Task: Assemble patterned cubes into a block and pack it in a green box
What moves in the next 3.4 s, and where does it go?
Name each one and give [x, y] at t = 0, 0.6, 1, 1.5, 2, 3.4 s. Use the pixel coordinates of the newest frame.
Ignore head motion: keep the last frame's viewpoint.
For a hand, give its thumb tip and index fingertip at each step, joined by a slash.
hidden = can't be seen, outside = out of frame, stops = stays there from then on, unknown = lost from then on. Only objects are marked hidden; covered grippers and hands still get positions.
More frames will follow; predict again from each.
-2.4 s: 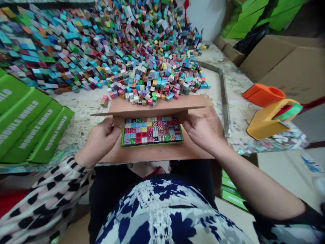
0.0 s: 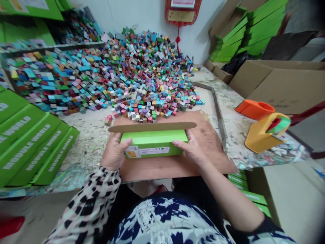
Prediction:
left hand: [131, 138]/[128, 126] [114, 137]/[115, 134] [119, 141]/[117, 134] [121, 145]/[121, 134] [122, 146]/[126, 133] [124, 154]/[130, 145]
right hand: [173, 142]/[176, 126] [193, 132]/[190, 127] [188, 137]/[188, 129] [190, 140]/[186, 130] [189, 141]/[180, 128] [186, 148]/[180, 136]

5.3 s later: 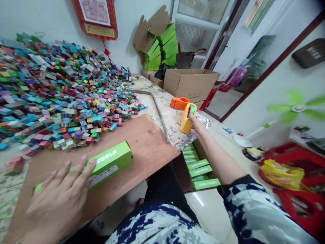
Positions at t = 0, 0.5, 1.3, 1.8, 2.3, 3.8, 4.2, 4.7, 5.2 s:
green Module World box of patterned cubes: [91, 169] [87, 170] [87, 173] [85, 173] [89, 172] [92, 171] [91, 173] [88, 174] [95, 178]
left hand: [89, 184]/[94, 163] [87, 184]/[89, 166] [82, 184]/[88, 171] [82, 188]/[84, 176] [93, 181]/[91, 173] [94, 180]/[86, 168] [95, 180]/[76, 166] [88, 192]/[81, 173] [26, 211]/[45, 194]

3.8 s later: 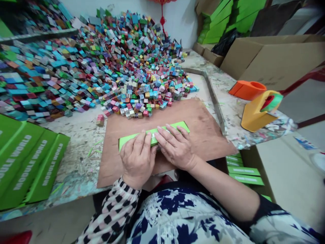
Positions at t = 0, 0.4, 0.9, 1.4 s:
green Module World box of patterned cubes: [154, 138] [154, 139] [153, 139] [159, 145]
left hand: [155, 146]/[151, 134] [156, 146]/[148, 129] [152, 154]/[151, 137] [119, 151]/[125, 143]
right hand: [160, 147]/[152, 136] [162, 147]/[152, 138] [164, 148]/[157, 138] [190, 128]/[181, 130]

